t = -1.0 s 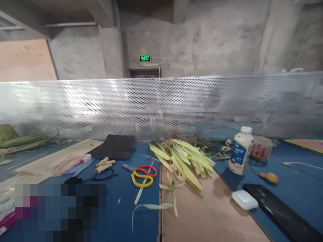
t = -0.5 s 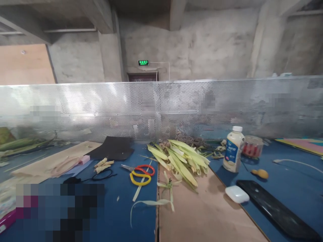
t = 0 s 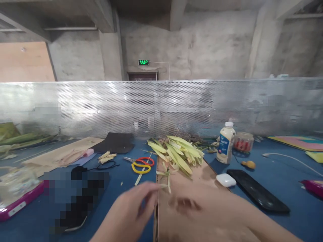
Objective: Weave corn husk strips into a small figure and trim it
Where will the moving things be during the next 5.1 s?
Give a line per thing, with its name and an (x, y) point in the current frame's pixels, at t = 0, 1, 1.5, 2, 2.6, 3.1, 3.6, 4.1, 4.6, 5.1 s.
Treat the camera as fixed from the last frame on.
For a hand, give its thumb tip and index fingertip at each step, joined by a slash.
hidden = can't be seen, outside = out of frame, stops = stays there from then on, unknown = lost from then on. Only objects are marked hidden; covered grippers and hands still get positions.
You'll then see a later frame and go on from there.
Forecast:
long pale corn husk strip: (160, 186) (165, 181) (165, 183) (163, 174) (162, 174) (159, 182) (162, 176) (160, 172) (159, 174) (157, 171)
left hand: (156, 189)/(162, 186) (163, 168)/(163, 166) (168, 168)/(168, 167) (164, 169)/(165, 164) (164, 164)/(164, 161) unknown
right hand: (180, 209)/(181, 201) (164, 168)/(166, 167) (162, 168)/(163, 164) (163, 165)/(164, 162) (163, 166)/(162, 163) (164, 168)/(163, 167) (163, 168)/(165, 169) unknown

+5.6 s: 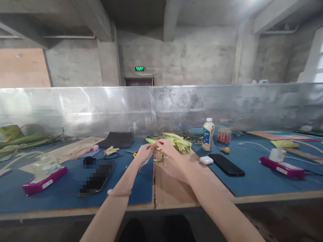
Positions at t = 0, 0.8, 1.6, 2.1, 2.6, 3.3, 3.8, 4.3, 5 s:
long pale corn husk strip: (151, 155) (151, 158) (143, 164) (143, 163) (143, 162) (148, 161) stops
right hand: (155, 143)/(155, 145) (155, 147)/(155, 148) stops

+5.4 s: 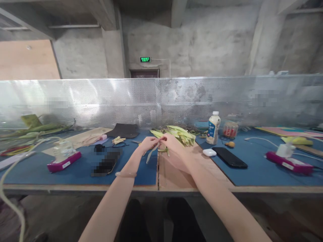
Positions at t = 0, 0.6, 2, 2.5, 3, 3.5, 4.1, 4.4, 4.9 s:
long pale corn husk strip: (152, 150) (153, 150) (151, 151) (150, 153) stops

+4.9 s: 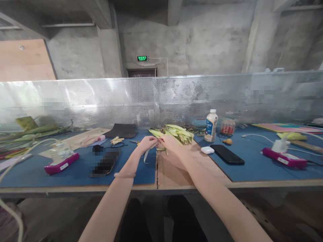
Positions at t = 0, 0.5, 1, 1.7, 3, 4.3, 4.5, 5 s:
long pale corn husk strip: (147, 152) (148, 151) (150, 150) (153, 151) (150, 149) (155, 150) stops

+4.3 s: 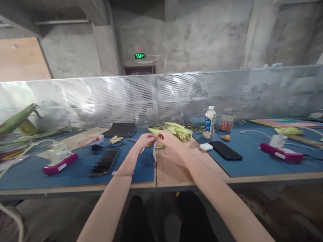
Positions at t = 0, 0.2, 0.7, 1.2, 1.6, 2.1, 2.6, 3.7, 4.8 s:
long pale corn husk strip: (154, 148) (154, 148) (155, 148) (154, 148) (150, 147) (150, 147) (150, 146) (148, 147) (147, 147)

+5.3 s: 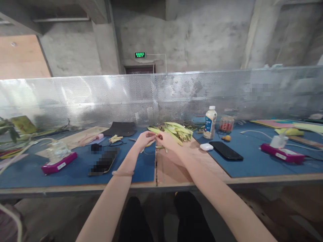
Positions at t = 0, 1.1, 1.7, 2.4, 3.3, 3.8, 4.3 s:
long pale corn husk strip: (147, 145) (153, 140) (154, 145) (154, 144) (154, 141) stops

